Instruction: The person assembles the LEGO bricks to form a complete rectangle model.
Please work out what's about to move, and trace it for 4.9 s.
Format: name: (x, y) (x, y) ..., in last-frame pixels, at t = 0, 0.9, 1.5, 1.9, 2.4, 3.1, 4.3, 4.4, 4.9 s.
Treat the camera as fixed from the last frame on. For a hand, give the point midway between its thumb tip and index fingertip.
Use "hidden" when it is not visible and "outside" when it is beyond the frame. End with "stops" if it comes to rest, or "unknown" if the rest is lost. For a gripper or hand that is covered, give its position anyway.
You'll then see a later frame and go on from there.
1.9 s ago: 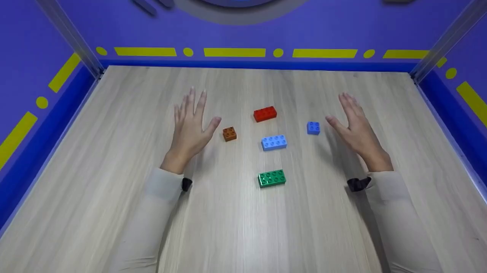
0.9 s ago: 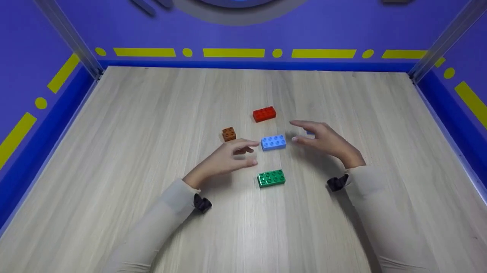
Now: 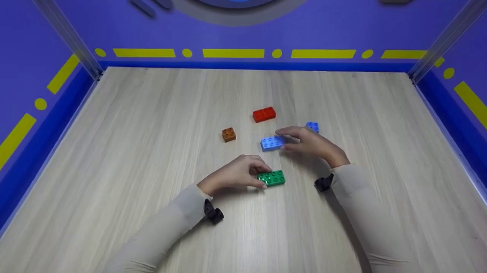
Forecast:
green 2x4 LEGO brick: (271, 179) (271, 179) (269, 177) (266, 175) (263, 171) (260, 168) (259, 158) stops
light blue 2x4 LEGO brick: (273, 143) (274, 143) (276, 144) (277, 144) (280, 146) (282, 148) (285, 151) stops
left hand: (272, 182) (271, 183) (268, 181) (267, 179) (264, 175) (261, 171) (260, 161) stops

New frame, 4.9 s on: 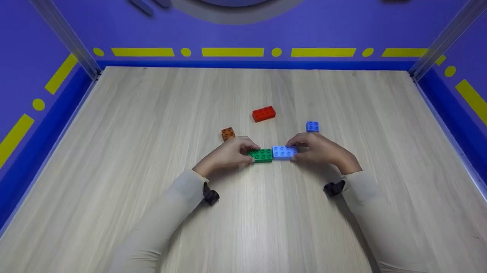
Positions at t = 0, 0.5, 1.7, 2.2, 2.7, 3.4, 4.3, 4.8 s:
right hand: (292, 157) (292, 158) (292, 158) (293, 157) (290, 155) (281, 128) (268, 118) (268, 118)

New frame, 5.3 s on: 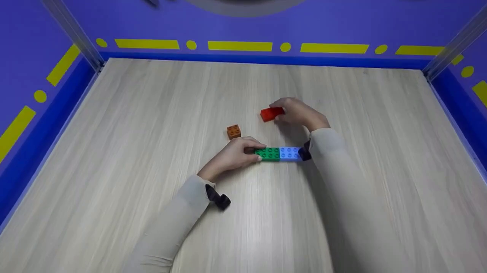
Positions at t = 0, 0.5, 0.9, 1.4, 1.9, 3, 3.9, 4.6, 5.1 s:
red 2x4 LEGO brick: (272, 114) (274, 116) (275, 118) (276, 121) (278, 125) (280, 133) (281, 137) (280, 141) (282, 143)
right hand: (275, 118) (278, 120) (278, 122) (279, 126) (282, 129) (284, 136) (286, 140) (285, 145) (286, 147)

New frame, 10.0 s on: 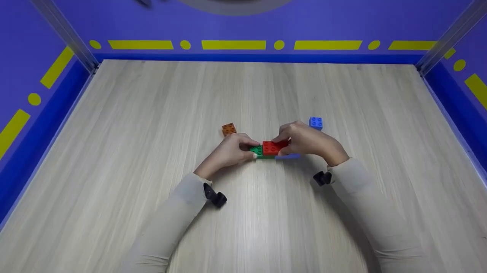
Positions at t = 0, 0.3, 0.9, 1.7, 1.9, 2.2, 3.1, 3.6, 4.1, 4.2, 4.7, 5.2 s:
brown 2x2 LEGO brick: (229, 130) (229, 130) (229, 130) (229, 130) (229, 130) (229, 130) (229, 130) (230, 130) (230, 130) (230, 130) (238, 132) (244, 136)
left hand: (261, 153) (260, 153) (261, 153) (255, 146) (252, 143) (247, 139) (234, 132) (235, 134) (235, 133) (236, 133) (243, 136) (248, 140)

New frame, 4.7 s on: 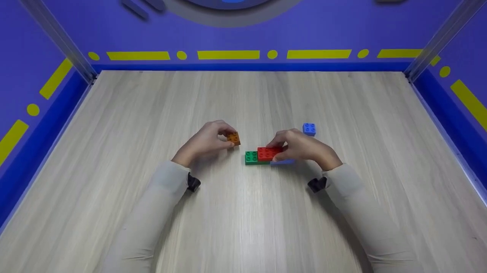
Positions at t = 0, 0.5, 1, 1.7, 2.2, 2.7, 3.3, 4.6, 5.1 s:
brown 2x2 LEGO brick: (233, 139) (239, 142) (242, 145) (249, 151) stops
left hand: (238, 142) (243, 146) (247, 149) (254, 155) stops

